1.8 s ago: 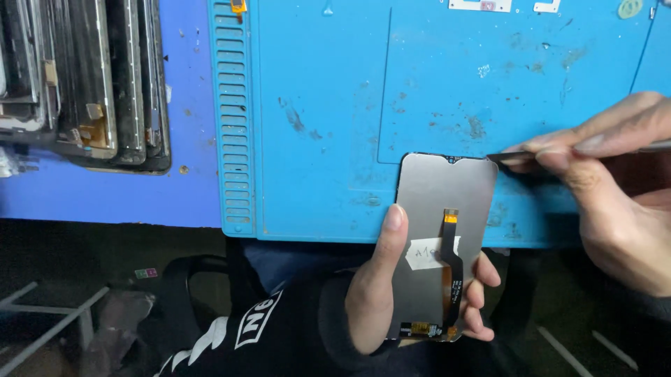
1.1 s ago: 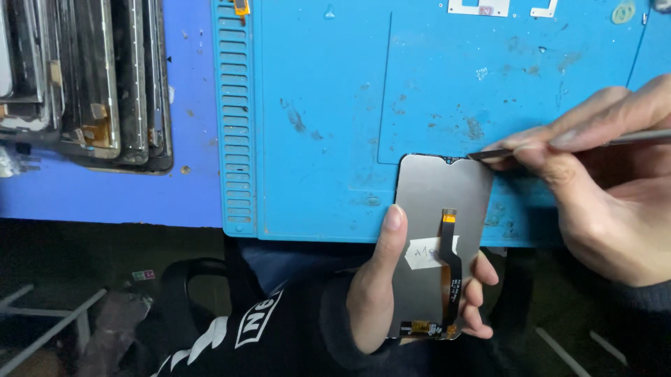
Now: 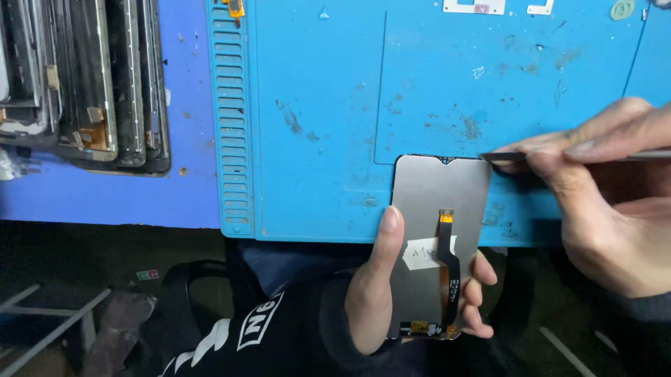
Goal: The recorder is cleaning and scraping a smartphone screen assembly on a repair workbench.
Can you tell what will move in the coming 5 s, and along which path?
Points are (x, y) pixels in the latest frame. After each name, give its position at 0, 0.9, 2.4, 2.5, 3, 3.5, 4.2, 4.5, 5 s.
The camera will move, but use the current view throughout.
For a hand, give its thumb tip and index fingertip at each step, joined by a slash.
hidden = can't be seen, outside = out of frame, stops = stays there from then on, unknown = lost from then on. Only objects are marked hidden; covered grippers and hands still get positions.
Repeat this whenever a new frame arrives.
metal spudger tool: (600, 156) (596, 156) (618, 159) (621, 159) (625, 162) (635, 155) (628, 170) (626, 166) (629, 162)
left hand: (378, 203)/(473, 273) (380, 205)/(480, 263) (386, 197)/(485, 270) (385, 197)/(489, 261) (387, 195)/(487, 267) (388, 195)/(486, 268) (383, 195)/(487, 262) (386, 195)/(485, 267) (384, 198)/(484, 271)
right hand: (541, 149)/(579, 151) (539, 145)/(571, 139) (551, 135)/(588, 142) (552, 138)/(590, 145) (554, 138)/(602, 144) (566, 139)/(608, 144) (553, 144)/(596, 153) (554, 143)/(600, 152) (557, 138)/(597, 139)

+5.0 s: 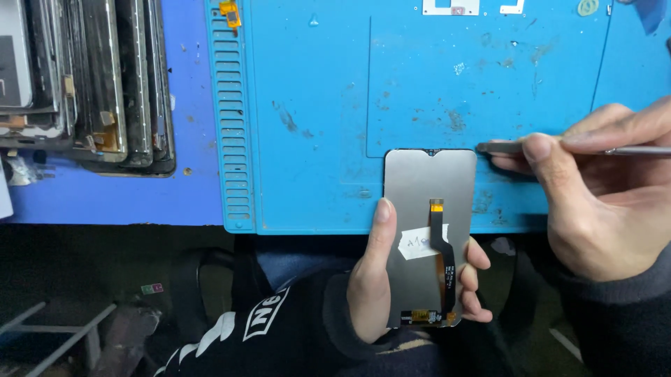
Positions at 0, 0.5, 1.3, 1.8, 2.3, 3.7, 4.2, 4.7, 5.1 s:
smartphone screen assembly: (427, 238) (426, 236) (425, 233) (414, 236) (457, 211) (449, 153) (443, 147) (441, 151) (437, 151)
metal spudger tool: (601, 150) (596, 153) (529, 138) (589, 100) (579, 123) (637, 209) (625, 239) (601, 257) (597, 256)
left hand: (376, 197)/(475, 264) (375, 195)/(473, 258) (369, 200)/(461, 241) (361, 189)/(450, 271) (372, 237)/(436, 221) (501, 195)/(508, 116) (492, 184)/(504, 127) (496, 198)/(505, 130) (490, 193)/(504, 131)
right hand: (534, 131)/(570, 130) (534, 137)/(566, 139) (490, 156)/(487, 148) (542, 124)/(537, 120) (549, 149)/(528, 165) (595, 189)/(622, 194) (554, 187)/(611, 189) (549, 227)/(575, 208) (538, 219)/(556, 201)

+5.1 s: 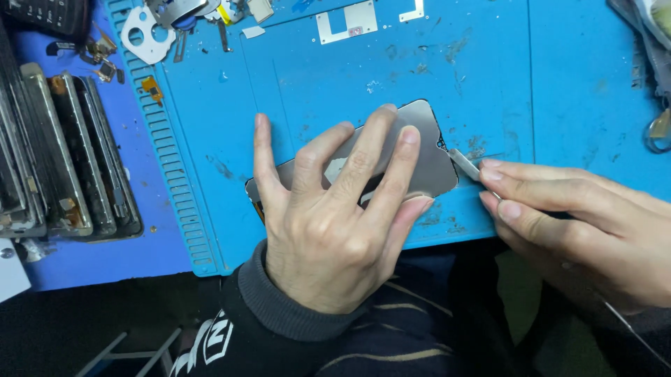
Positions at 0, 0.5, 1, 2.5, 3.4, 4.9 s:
smartphone screen assembly: (355, 171) (346, 174) (342, 176) (338, 184) stops
metal spudger tool: (556, 253) (540, 252) (528, 252) (554, 244) (557, 240) (567, 260)
left hand: (423, 202)/(414, 139) (418, 203)/(413, 143) (414, 204)/(406, 143) (413, 211)/(401, 150) (417, 216)/(400, 153) (417, 220)/(400, 157)
right hand: (496, 216)/(497, 199) (473, 208)/(491, 200) (459, 208)/(472, 202) (485, 194)/(510, 199) (498, 190)/(538, 201) (501, 220)/(487, 208)

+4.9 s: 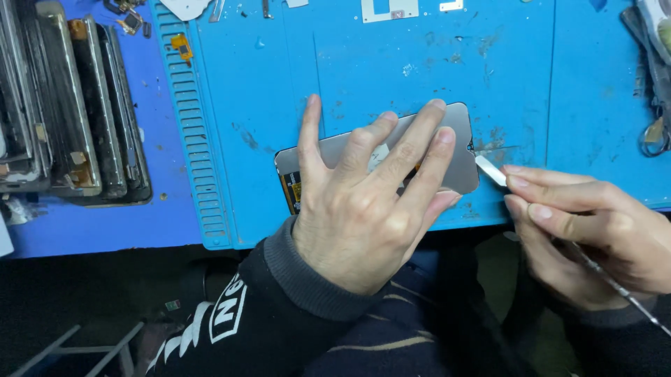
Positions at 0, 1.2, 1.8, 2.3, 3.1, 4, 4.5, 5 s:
metal spudger tool: (580, 251) (580, 232) (585, 237) (585, 223) (583, 223) (589, 278) (583, 277) (588, 281)
left hand: (451, 200)/(446, 135) (451, 203)/(445, 135) (450, 203)/(446, 138) (452, 206)/(446, 141) (453, 204)/(444, 139) (458, 206)/(456, 145) stops
right hand: (517, 213)/(505, 200) (523, 190)/(545, 200) (520, 196)/(555, 210) (521, 186)/(562, 204) (523, 189)/(561, 201) (505, 190)/(545, 221) (506, 194)/(537, 216) (506, 197)/(536, 215)

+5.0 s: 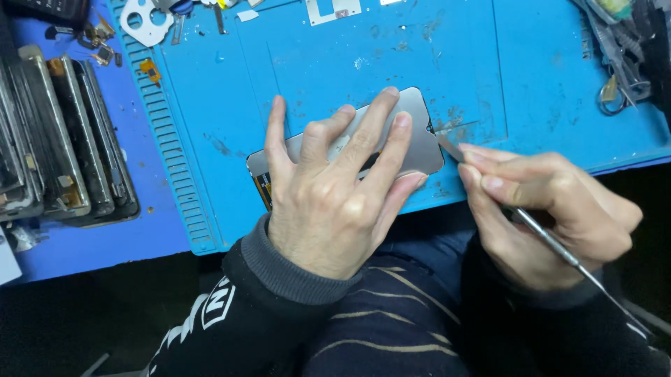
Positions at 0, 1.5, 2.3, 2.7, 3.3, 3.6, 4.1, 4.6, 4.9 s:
metal spudger tool: (542, 235) (598, 213) (609, 276) (612, 222) (582, 226) (567, 241) (558, 246) (553, 255) (560, 234)
left hand: (419, 180)/(403, 124) (421, 189)/(398, 100) (456, 256)/(469, 232) (382, 284)/(326, 280) (428, 181)/(428, 120) (427, 178)/(429, 124) (424, 177)/(422, 127) stops
right hand: (460, 165)/(487, 177) (540, 170)/(573, 179) (520, 251)/(553, 249) (548, 186)/(576, 192) (490, 172)/(536, 196) (476, 178)/(523, 202) (474, 186)/(517, 206) (468, 187)/(513, 203) (472, 180)/(518, 202)

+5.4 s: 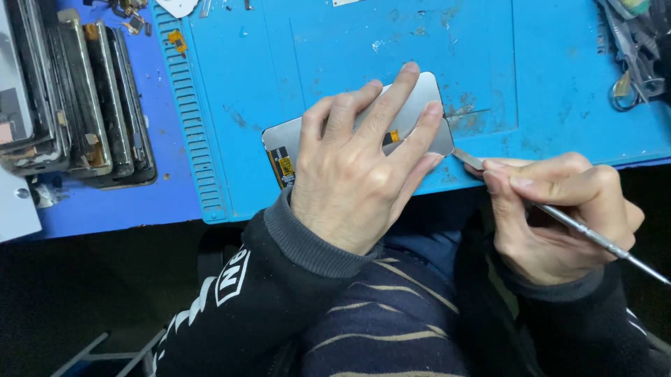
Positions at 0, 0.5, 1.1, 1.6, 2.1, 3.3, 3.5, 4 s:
metal spudger tool: (567, 220) (566, 220) (568, 217) (568, 223) (572, 215) (575, 208) (567, 220) (626, 210)
left hand: (434, 159)/(436, 108) (432, 159)/(434, 109) (435, 159)/(435, 105) (435, 162)/(435, 108) (432, 162)/(432, 111) (432, 163)/(432, 110) (431, 163)/(432, 109) (412, 164)/(373, 57)
right hand: (492, 164)/(529, 186) (488, 162)/(526, 182) (494, 164)/(536, 183) (490, 166)/(531, 186) (487, 162)/(526, 184) (489, 161)/(531, 177) (486, 162)/(531, 180) (619, 189)/(590, 183)

